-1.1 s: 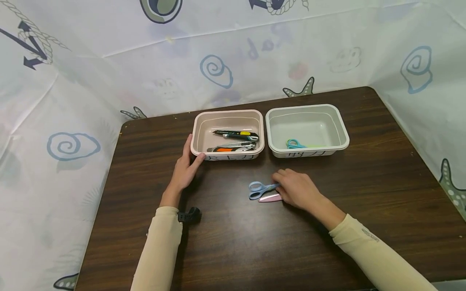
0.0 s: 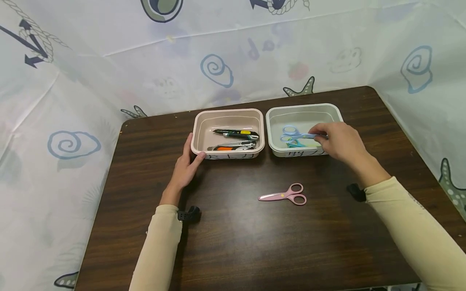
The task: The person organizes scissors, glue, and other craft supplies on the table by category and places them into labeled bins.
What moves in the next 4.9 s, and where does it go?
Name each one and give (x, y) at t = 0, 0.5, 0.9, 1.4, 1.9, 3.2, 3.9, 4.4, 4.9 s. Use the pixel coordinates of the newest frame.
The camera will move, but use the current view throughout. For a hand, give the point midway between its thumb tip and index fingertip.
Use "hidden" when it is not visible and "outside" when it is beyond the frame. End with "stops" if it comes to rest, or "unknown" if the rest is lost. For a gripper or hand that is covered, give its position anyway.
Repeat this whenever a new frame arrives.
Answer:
pink scissors: (284, 196) (284, 196) (284, 196) (284, 196) (284, 196) (283, 196) (283, 198) (282, 199) (298, 149)
right hand: (306, 137) (304, 140) (302, 140) (302, 141) (300, 135) (275, 197) (276, 199) (277, 197) (293, 150)

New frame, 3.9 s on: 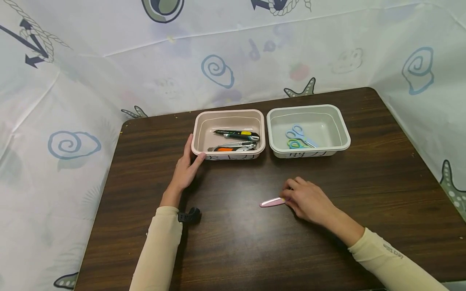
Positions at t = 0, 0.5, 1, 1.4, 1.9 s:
pink scissors: (283, 200) (283, 200) (299, 150) (304, 136) (306, 138)
right hand: (277, 200) (278, 198) (294, 151) (299, 137) (300, 136)

